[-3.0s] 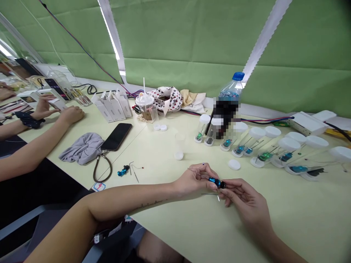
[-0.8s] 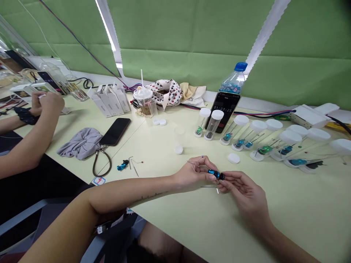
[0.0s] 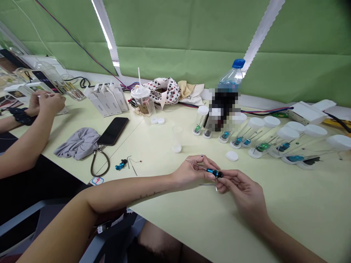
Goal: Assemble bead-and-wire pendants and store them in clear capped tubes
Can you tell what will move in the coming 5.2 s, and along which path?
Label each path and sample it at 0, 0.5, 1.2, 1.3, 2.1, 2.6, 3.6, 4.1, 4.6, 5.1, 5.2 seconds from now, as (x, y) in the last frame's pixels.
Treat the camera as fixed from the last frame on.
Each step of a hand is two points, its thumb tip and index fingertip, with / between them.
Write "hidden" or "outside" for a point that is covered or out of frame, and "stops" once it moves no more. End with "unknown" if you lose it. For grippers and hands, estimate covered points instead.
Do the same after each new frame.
right hand: (221, 178)/(219, 176) (223, 176)/(217, 179) (225, 172)/(216, 182) (225, 172)/(217, 174) (224, 176)/(219, 179) (221, 176)/(222, 170) (218, 176)/(220, 173) (220, 176)/(218, 178) (218, 177)/(220, 175) (220, 176)/(218, 179) (220, 175)/(218, 180)

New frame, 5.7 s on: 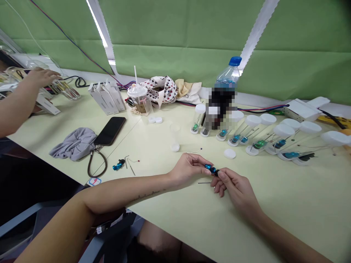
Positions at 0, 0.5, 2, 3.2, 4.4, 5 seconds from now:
right hand: (220, 171)/(215, 183) (216, 174)/(217, 170) (219, 174)/(213, 176) (217, 174)/(215, 170) (218, 174)/(215, 176) (216, 175)/(217, 170)

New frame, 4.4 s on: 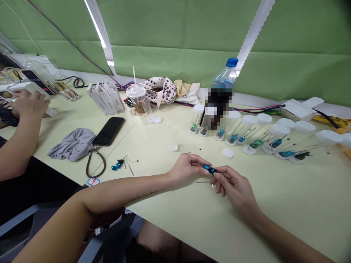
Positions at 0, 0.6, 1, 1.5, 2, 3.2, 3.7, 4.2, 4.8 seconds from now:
blue and black bead pendant with wire: (210, 169) (210, 168) (211, 169) (209, 166) (209, 166) (209, 167) (212, 171) (215, 171) (193, 157)
left hand: (212, 174)/(211, 166) (212, 172)/(210, 165) (212, 173)/(210, 165) (211, 171)/(210, 163) (210, 170)/(208, 163) (211, 173)/(210, 165) (212, 176)/(212, 169) (215, 178)/(212, 170) (193, 163)/(192, 154)
right hand: (216, 173)/(213, 175) (214, 174)/(215, 169) (220, 170)/(212, 176) (227, 169)/(216, 169) (227, 170)/(213, 171) (220, 173)/(215, 167) (213, 176)/(210, 180) (214, 176)/(212, 180) (212, 191)/(205, 181)

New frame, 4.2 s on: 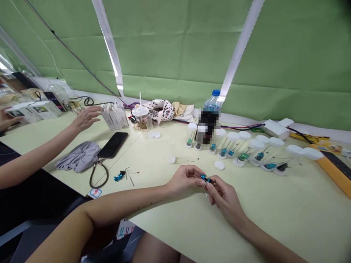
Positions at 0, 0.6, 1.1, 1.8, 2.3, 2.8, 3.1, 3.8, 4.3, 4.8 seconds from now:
blue and black bead pendant with wire: (207, 179) (187, 164) (161, 130) (171, 141) (174, 145) (177, 148) (178, 152) (178, 154) (174, 154) (173, 158)
clear plastic tube: (172, 151) (172, 151) (172, 151) (172, 151) (172, 151) (172, 151) (179, 158) (180, 159) (177, 157) (175, 159)
left hand: (206, 184)/(205, 178) (186, 167)/(186, 161) (165, 129)/(163, 127) (174, 141)/(172, 139) (176, 144)/(177, 145) (180, 146)/(182, 148) (186, 161)/(183, 141) (188, 161)/(187, 147) (183, 157)/(172, 135) (185, 158)/(178, 141)
right hand: (207, 183)/(206, 188) (205, 196)/(199, 188) (202, 197)/(196, 190) (201, 197)/(195, 191) (208, 163)/(201, 158) (171, 136)/(171, 139) (175, 137)/(178, 142) (180, 142)/(177, 146) (181, 148)/(176, 150) (179, 150)/(173, 154)

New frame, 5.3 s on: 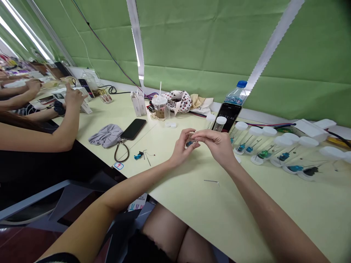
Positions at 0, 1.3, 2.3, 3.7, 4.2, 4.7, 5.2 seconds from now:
blue and black bead pendant with wire: (189, 143) (189, 143) (189, 149) (203, 165) (201, 168) stops
clear plastic tube: (188, 147) (188, 146) (190, 147) (208, 161) (206, 165) stops
L-shaped metal pin: (212, 180) (212, 180) (211, 180) (210, 156) hidden hidden hidden
left hand: (199, 144)/(195, 132) (201, 145)/(195, 132) (189, 137)/(194, 131) (216, 172)/(213, 161) (211, 177)/(211, 168) stops
right hand: (199, 137)/(192, 139) (198, 136)/(191, 139) (225, 178)/(219, 183) (225, 150)/(214, 156) (222, 151)/(215, 161) (224, 151)/(217, 160) (225, 151)/(216, 160)

